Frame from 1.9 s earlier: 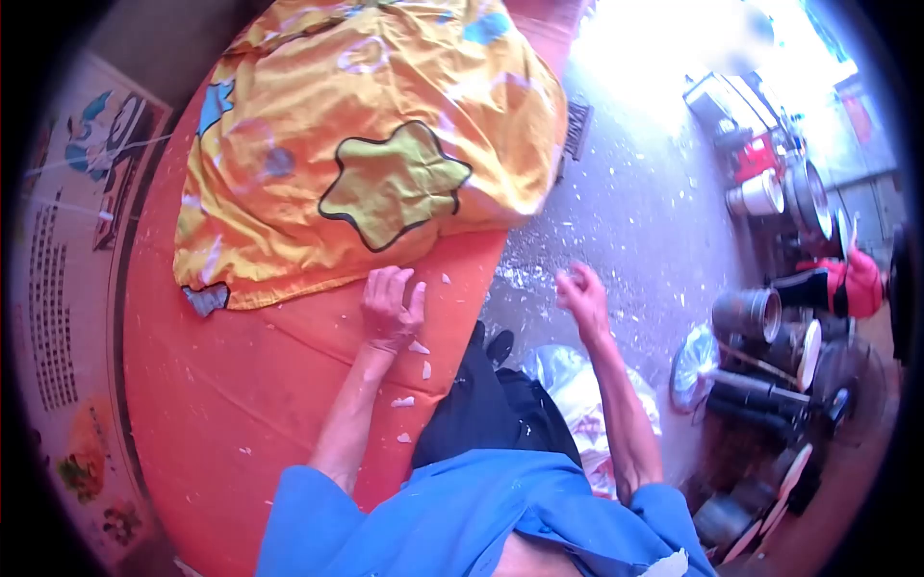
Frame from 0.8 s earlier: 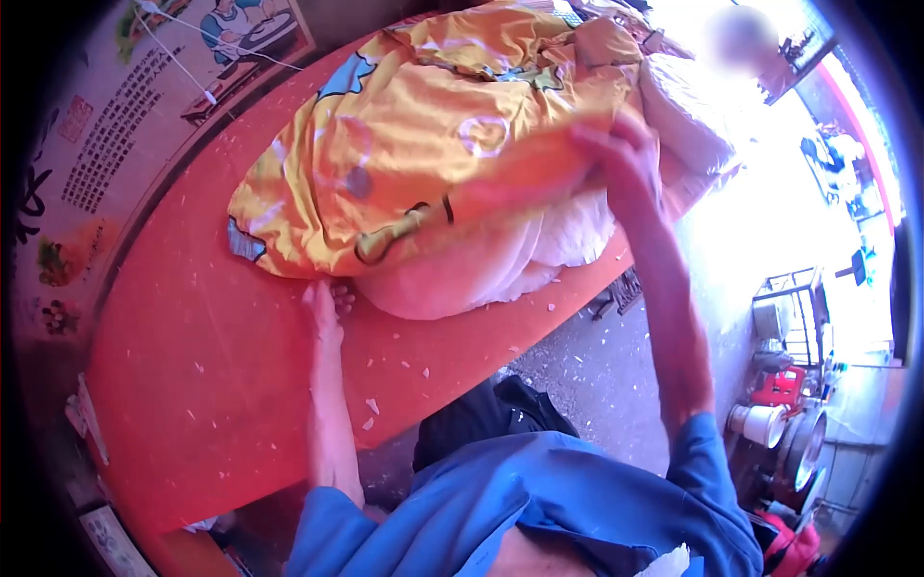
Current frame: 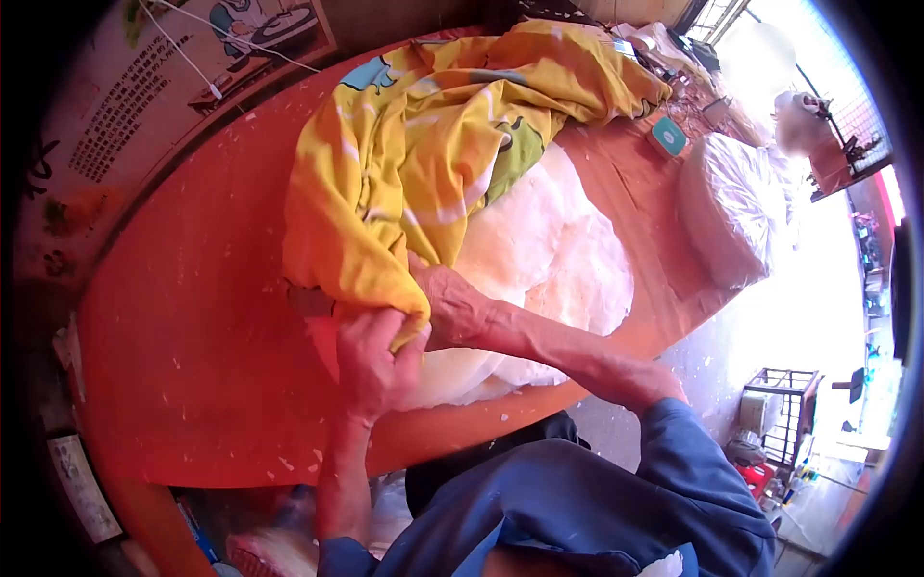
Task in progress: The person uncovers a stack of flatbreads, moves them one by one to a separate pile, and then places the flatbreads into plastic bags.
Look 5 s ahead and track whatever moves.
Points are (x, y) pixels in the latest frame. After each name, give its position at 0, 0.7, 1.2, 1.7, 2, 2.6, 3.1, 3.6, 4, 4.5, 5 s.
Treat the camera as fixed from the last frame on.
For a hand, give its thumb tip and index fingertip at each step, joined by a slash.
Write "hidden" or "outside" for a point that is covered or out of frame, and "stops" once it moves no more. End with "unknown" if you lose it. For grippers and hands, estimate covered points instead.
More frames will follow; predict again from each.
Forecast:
yellow patterned cloth: (426, 151) (618, 97) hidden hidden hidden hidden hidden hidden hidden hidden hidden
stack of flatbreads: (527, 267) (527, 267) (527, 267) (527, 267) (464, 285) (471, 267) (465, 282) (462, 294) (463, 295) (442, 275) (434, 279)
left hand: (415, 326)/(407, 307) (384, 394)/(365, 388) (397, 403)/(406, 392) (414, 417)/(427, 406) (481, 388)/(495, 367) (483, 332)/(471, 290) (475, 353)/(469, 323) (499, 401)/(506, 386) (471, 365)/(476, 333) (487, 331)/(477, 291) (499, 369)/(509, 365)
right hand: (406, 328)/(378, 267) (657, 88)/(652, 95) (555, 390)/(528, 385) (530, 376)/(526, 388) (538, 371)/(520, 370) (539, 349)/(529, 346) (533, 329)/(525, 331) (559, 317)/(536, 308) (548, 338)/(534, 335) (540, 307)/(523, 305) (530, 255)/(499, 251)

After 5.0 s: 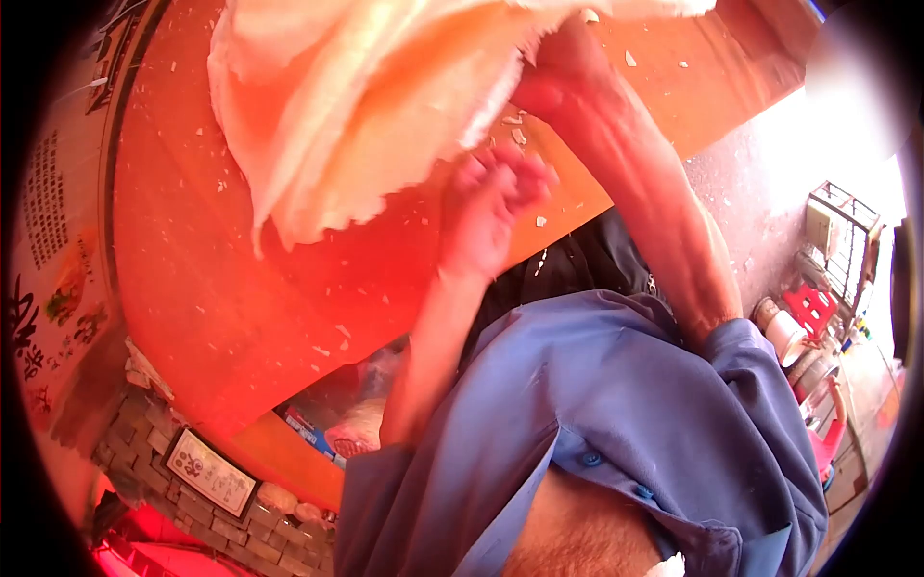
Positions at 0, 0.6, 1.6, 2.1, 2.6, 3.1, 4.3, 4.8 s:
stack of flatbreads: (397, 72) (427, 69) (192, 132) (442, 15) (438, 54) stops
thin round flatbread: hidden hidden hidden outside (456, 19) (410, 17) outside outside
left hand: (500, 157)/(516, 147) (367, 77)/(388, 55) (212, 31)/(237, 8) (320, 23)/(314, 3) (465, 147)/(468, 135) (490, 107)/(481, 100) (396, 111)/(395, 105) (386, 99)/(383, 89)
right hand: outside (612, 197)/(599, 203) unknown

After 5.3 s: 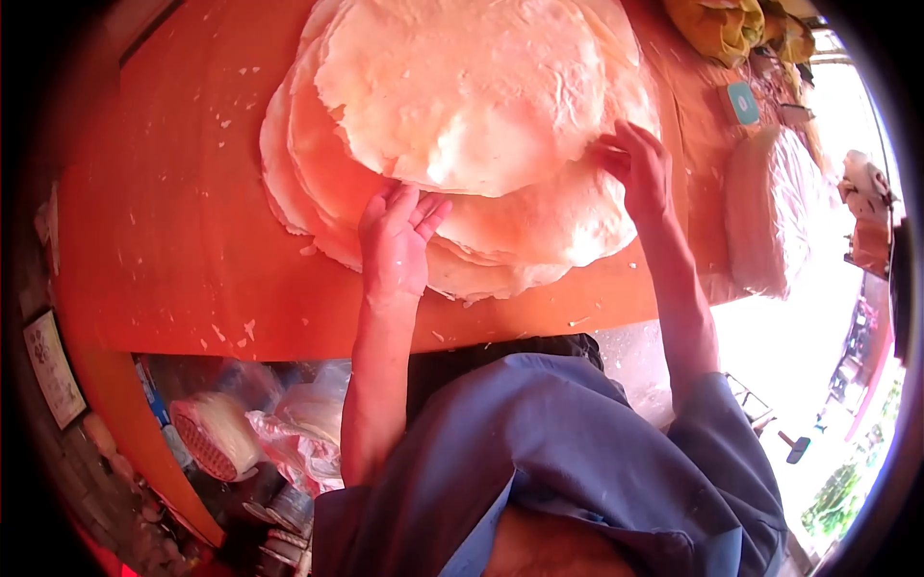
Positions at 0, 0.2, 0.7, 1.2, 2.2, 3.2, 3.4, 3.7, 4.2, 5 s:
thin round flatbread: (462, 89) (465, 76) (468, 96) (468, 88) (469, 74) (532, 164) (529, 168) (530, 143) (494, 80) (455, 93)
left hand: (413, 186)/(414, 179) (416, 166)/(421, 156) (399, 211)/(403, 198) (429, 221)/(432, 206) (393, 190)/(398, 183) (482, 248)/(489, 237) (492, 244)/(499, 219) (503, 233)/(509, 201) (438, 203)/(441, 196) (428, 171)/(448, 159)
right hand: (612, 128)/(608, 124) (609, 102)/(597, 111) (590, 73)/(575, 71) (609, 48)/(595, 36) (584, 85)/(577, 86) (617, 212)/(610, 210) (631, 228)/(650, 216) (575, 230)/(581, 203) (595, 147)/(581, 138) (472, 215)/(472, 168)

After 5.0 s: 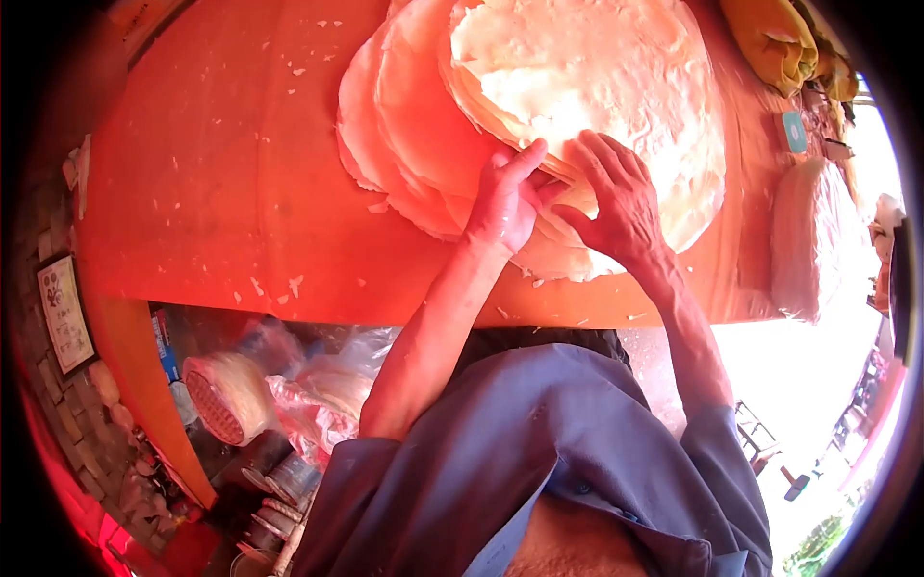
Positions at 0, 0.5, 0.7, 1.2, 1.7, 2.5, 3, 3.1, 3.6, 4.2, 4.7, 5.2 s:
round pale flatbread: hidden hidden hidden (535, 92) (555, 104) (554, 96) (739, 102) (815, 120) (519, 130) (518, 145) (507, 143) (540, 142)
left hand: (538, 139)/(553, 133) (506, 125)/(504, 106) (456, 102)/(463, 89) (450, 174)/(453, 162) (445, 190)/(429, 174) (421, 224)/(413, 205) (481, 260)/(489, 244) (485, 250)/(501, 234) (494, 216)/(479, 194) (441, 230)/(429, 201) (423, 221)/(427, 202) (410, 220)/(426, 200)
right hand: (568, 192)/(577, 146) (645, 185)/(660, 136) (643, 150)/(633, 126) (610, 171)/(596, 155) (658, 167)/(686, 134) (666, 110)/(652, 118) unknown

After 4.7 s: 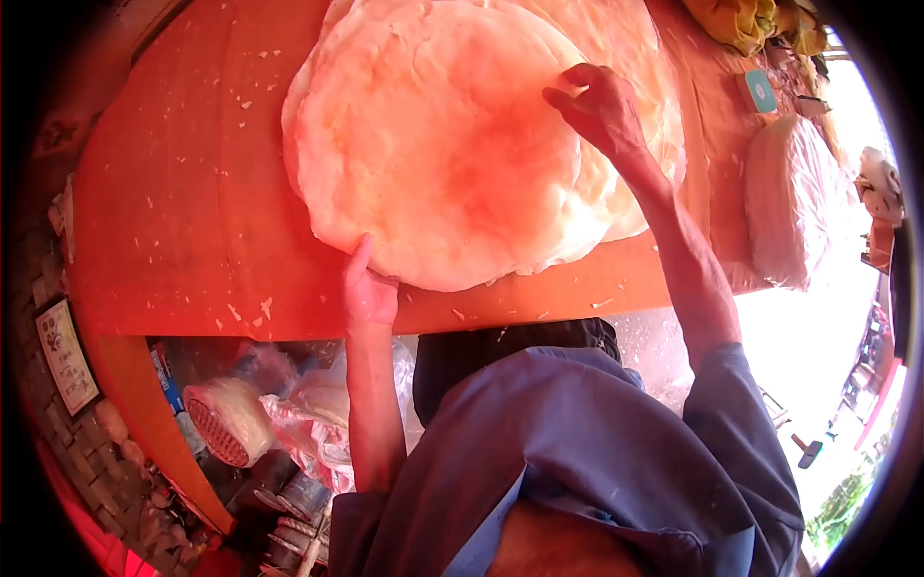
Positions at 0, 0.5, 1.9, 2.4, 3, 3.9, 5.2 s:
round pale flatbread: (436, 147) (458, 142) (437, 159) (268, 223) (230, 244) stops
thin round flatbread: hidden hidden hidden hidden (370, 114) (406, 108) (424, 68)
left hand: (364, 235)/(370, 215) (350, 237)/(367, 214) (356, 212)/(339, 198) (209, 269)/(206, 256) (171, 309)/(164, 309) (359, 202)/(382, 178) (374, 187)/(407, 168)
right hand: (547, 94)/(565, 85) (553, 62)/(567, 76) (527, 54)/(536, 35) (313, 171)/(335, 144) (389, 187)/(396, 146) (440, 217)/(445, 204) (452, 169)/(449, 165)

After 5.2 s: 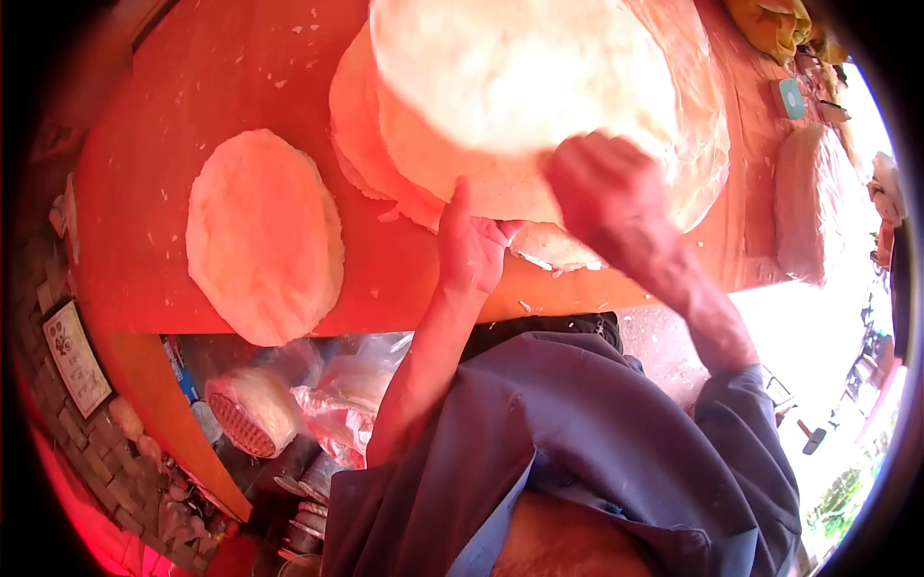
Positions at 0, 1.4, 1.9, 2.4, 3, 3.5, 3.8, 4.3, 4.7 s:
thin round flatbread: (523, 61) (536, 43) (522, 40) (520, 45) (517, 50) (545, 49) (562, 50) (584, 85) (586, 80)
left hand: (459, 180)/(488, 160) (498, 139)/(496, 128) (496, 122)/(500, 115) (491, 142)/(495, 130) (488, 124)/(489, 114) (509, 165)/(514, 156) (526, 173)/(530, 167) (576, 170)/(581, 156) (575, 164)/(579, 153)
right hand: (566, 175)/(567, 172) (585, 106)/(579, 100) (555, 113)/(553, 98) (648, 39)/(625, 20) (562, 116)/(552, 93) (634, 39)/(624, 32) (620, 99)/(599, 88) (639, 158)/(630, 127) (655, 144)/(637, 112)

